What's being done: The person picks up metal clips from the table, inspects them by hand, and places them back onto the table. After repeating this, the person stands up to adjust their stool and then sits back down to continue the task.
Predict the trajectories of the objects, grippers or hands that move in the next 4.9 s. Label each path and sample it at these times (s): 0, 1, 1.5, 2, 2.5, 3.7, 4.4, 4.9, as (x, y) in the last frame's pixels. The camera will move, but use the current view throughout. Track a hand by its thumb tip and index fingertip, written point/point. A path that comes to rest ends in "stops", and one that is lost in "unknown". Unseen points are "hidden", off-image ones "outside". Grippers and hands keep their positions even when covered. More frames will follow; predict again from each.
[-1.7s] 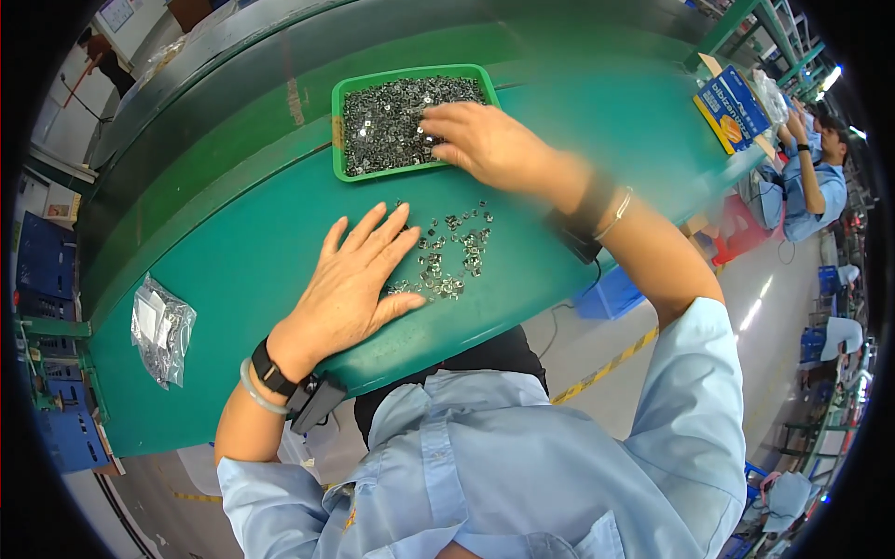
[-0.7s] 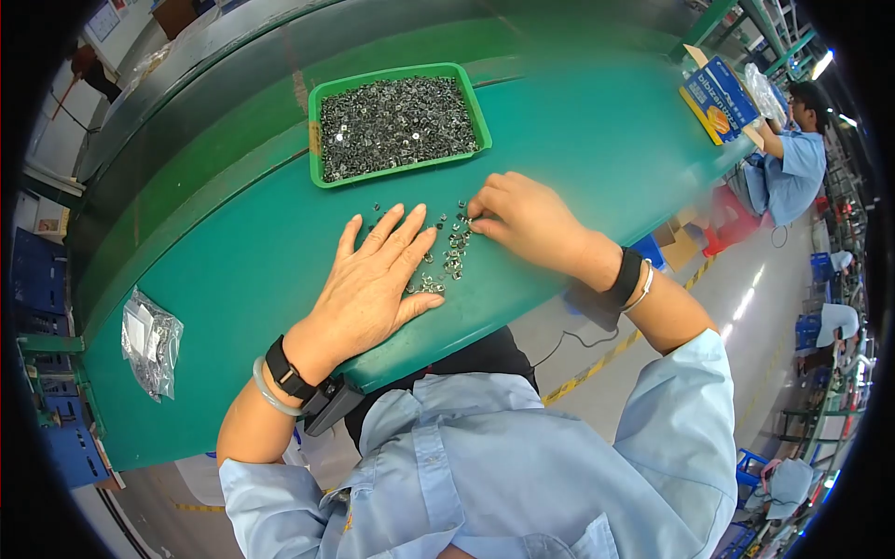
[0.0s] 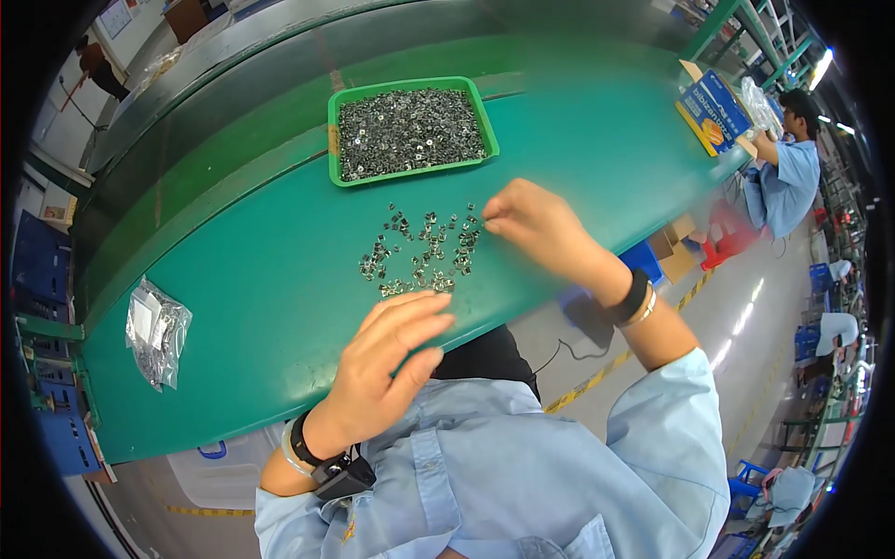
small metal clip: (484, 221) (416, 309) (419, 310) (425, 315) (435, 314) (441, 182) hidden hidden
small metal clip: hidden hidden hidden hidden hidden hidden (469, 208) (438, 294)
left hand: (442, 359)/(445, 314) (402, 316)/(417, 321) (408, 319)/(422, 317) (412, 316)/(424, 319) (422, 317)/(429, 320) (388, 306)/(406, 303) (393, 317)/(410, 312) (419, 299)/(433, 297)
right hand: (495, 228)/(494, 218) (429, 313)/(426, 303) (432, 316)/(430, 305) (438, 319)/(439, 313) (446, 317)/(447, 311) (447, 193)/(446, 186) (478, 208)/(478, 197) (451, 299)/(426, 261)

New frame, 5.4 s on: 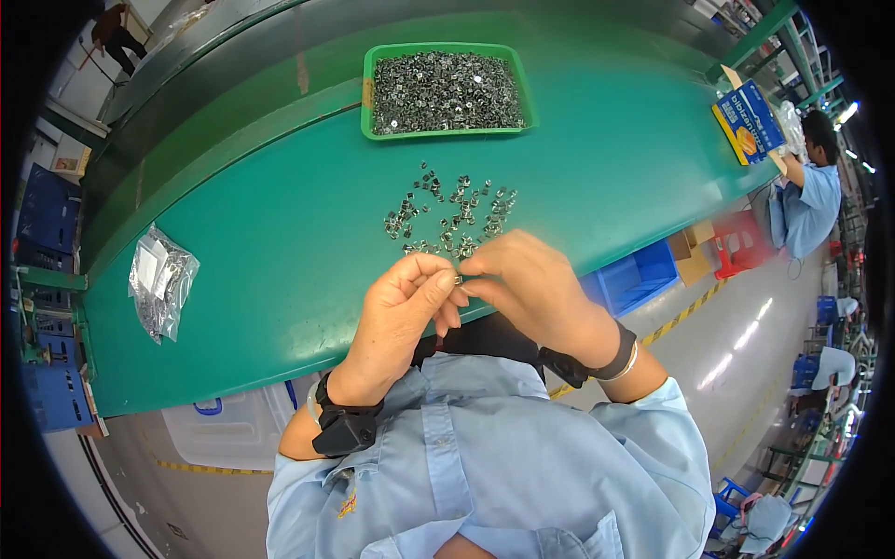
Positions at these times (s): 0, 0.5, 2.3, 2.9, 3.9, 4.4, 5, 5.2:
small metal clip: (459, 278) (462, 284) (468, 296) (465, 295) hidden hidden hidden hidden
small metal clip: hidden hidden hidden hidden (510, 194) (509, 208) (470, 273) (464, 276)
left hand: (445, 272)/(458, 277) (449, 282)/(462, 289) (451, 288)/(459, 303) (446, 286)/(458, 297) (428, 286)/(447, 279) (456, 262)/(473, 259) (452, 267)/(471, 280) (447, 268)/(466, 282)
right hand: (468, 289)/(465, 265) (476, 294)/(478, 282) (473, 303)/(481, 295) (473, 298)/(477, 290) (525, 196)/(520, 185) (515, 223)/(517, 208) (480, 285)/(481, 267) (476, 287)/(477, 271)

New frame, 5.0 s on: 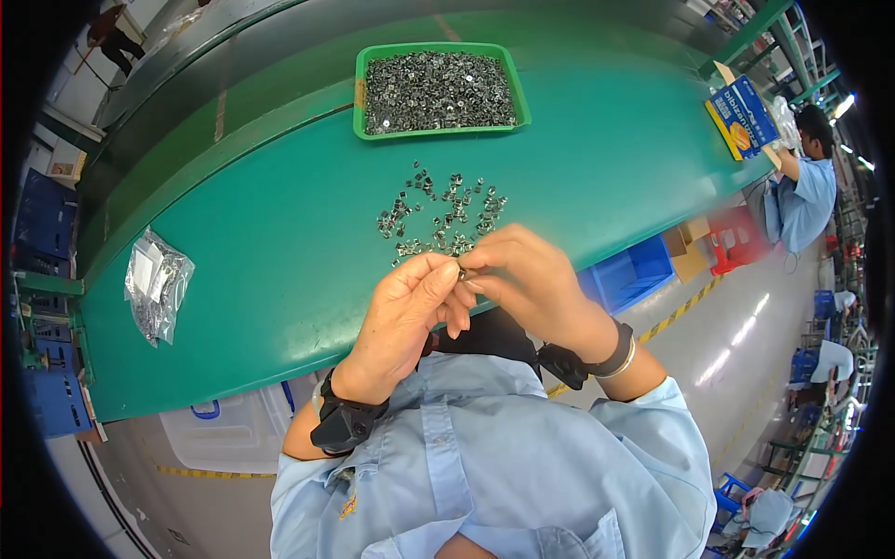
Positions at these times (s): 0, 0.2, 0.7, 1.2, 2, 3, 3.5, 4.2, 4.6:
small metal clip: (463, 271) (457, 275) (450, 280) (454, 304) (454, 300) (451, 299) (522, 6) hidden hidden
left hand: (445, 265)/(464, 278) (440, 267)/(459, 280) (433, 277)/(451, 285) (437, 298)/(447, 303) (433, 290)/(448, 293) (434, 298)/(448, 297) (412, 290)/(432, 280) (424, 292)/(443, 285) (449, 276)/(463, 268)
right hand: (473, 283)/(474, 265) (469, 285)/(470, 269) (463, 288)/(464, 276) (462, 311)/(464, 294) (460, 306)/(462, 294) (462, 306)/(462, 293) (536, 25)/(533, 16) (515, 201)/(510, 190) (520, 209)/(519, 200)

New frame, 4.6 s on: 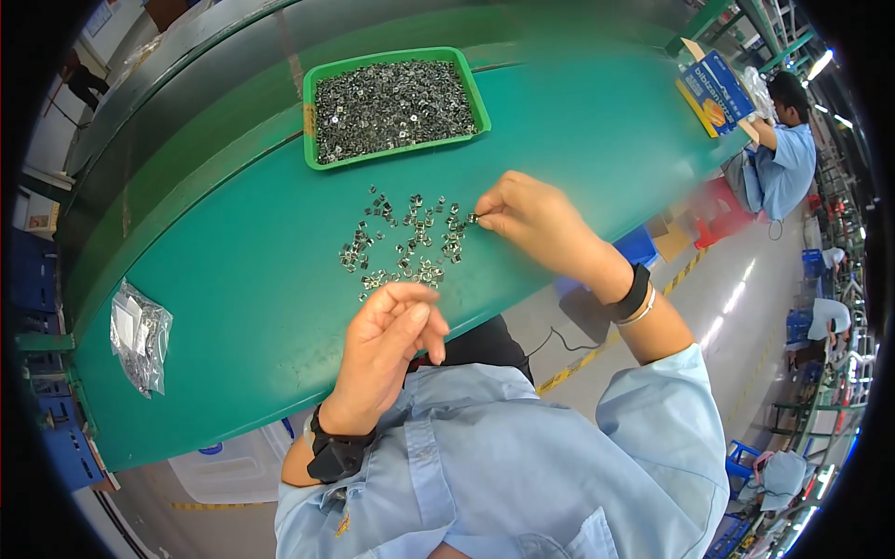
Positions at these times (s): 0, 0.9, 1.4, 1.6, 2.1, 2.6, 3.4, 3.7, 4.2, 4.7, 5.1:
small metal clip: (473, 218) (465, 259) (459, 286) (448, 301) (440, 312) (441, 321) (443, 335) (451, 330) (448, 335) (433, 122) hidden
left hand: (418, 306)/(433, 296) (430, 293)/(443, 283) (445, 296)/(457, 287) (434, 304)/(448, 297) (426, 317)/(435, 309) (423, 321)/(438, 317) (429, 334)/(437, 334) (437, 330)/(441, 334) (430, 332)/(438, 335) (396, 312)/(412, 299) (404, 319)/(420, 304)
right hand: (487, 223)/(486, 214) (497, 211)/(498, 198) (468, 289)/(473, 275) (456, 305)/(459, 291) (451, 316)/(450, 303) (451, 322)/(451, 313) (450, 340)/(453, 329) (459, 335)/(461, 325) (452, 341)/(458, 333) (439, 136)/(437, 124) (494, 227)/(498, 213)

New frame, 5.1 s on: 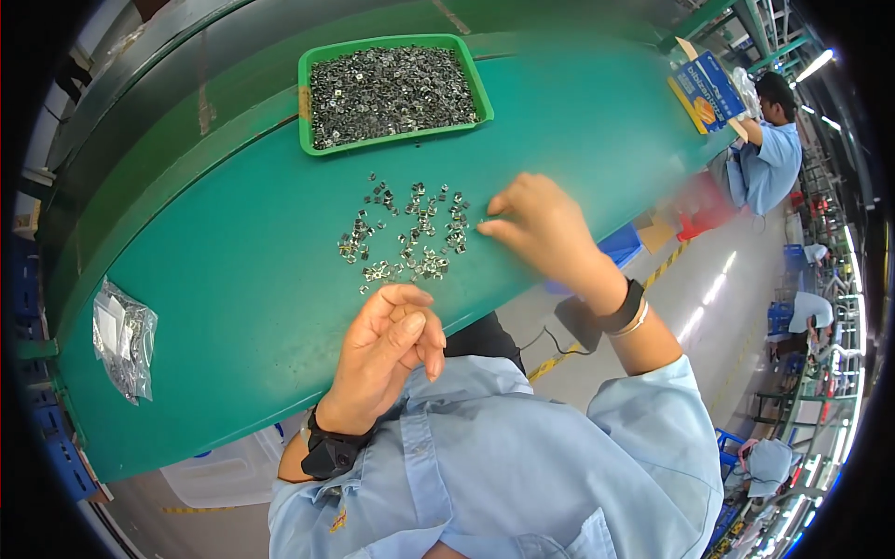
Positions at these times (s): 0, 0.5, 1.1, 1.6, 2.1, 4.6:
small metal clip: (482, 221) (466, 294) (461, 319) (458, 319) (468, 326) hidden
left hand: (411, 313)/(425, 297) (439, 300)/(451, 291) (441, 306)/(448, 308) (436, 311)/(445, 310) (445, 315)/(448, 321) unknown
right hand: (494, 218)/(499, 204) (472, 294)/(475, 279) (467, 314)/(469, 301) (463, 316)/(466, 307) (465, 320)/(470, 310) (483, 214)/(481, 198)

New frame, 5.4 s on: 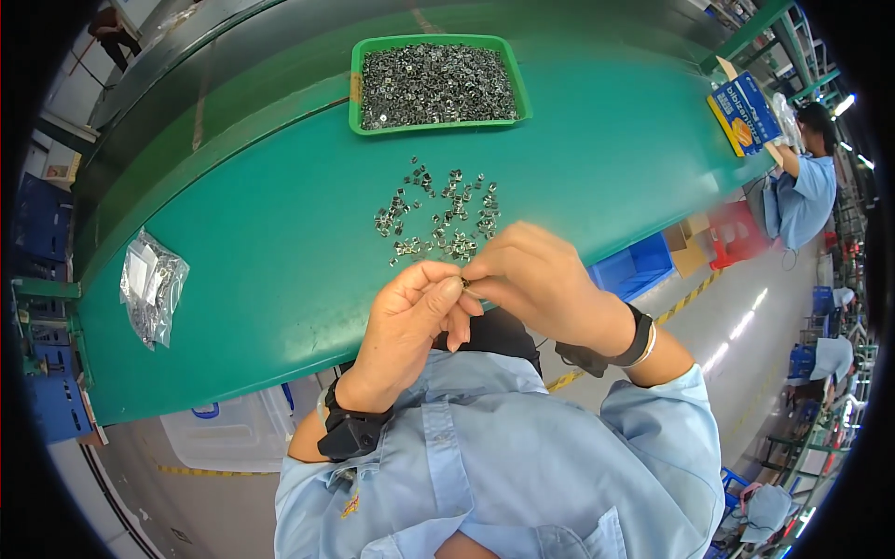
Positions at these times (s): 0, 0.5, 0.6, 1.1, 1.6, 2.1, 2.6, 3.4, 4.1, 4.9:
small metal clip: (463, 281) (463, 295) (462, 301) (471, 302) (470, 291) (469, 125) hidden hidden hidden hidden
small metal clip: hidden hidden hidden hidden hidden hidden (505, 179) (456, 273) (426, 266) (451, 281)
left hand: (449, 280)/(465, 278) (448, 295)/(459, 295) (447, 298)/(458, 300) (460, 296)/(466, 304) (454, 283)/(464, 286) (439, 274)/(456, 260) (447, 279)/(463, 268) (437, 267)/(452, 262) (372, 241)/(429, 223) (433, 279)/(461, 276)
right hand: (478, 290)/(477, 275) (473, 305)/(477, 293) (473, 310)/(477, 298) (483, 306)/(487, 296) (478, 294)/(480, 282) (483, 132)/(480, 120) (514, 191)/(508, 177) (471, 273)/(468, 263) (462, 274)/(458, 259) (466, 287)/(468, 275)

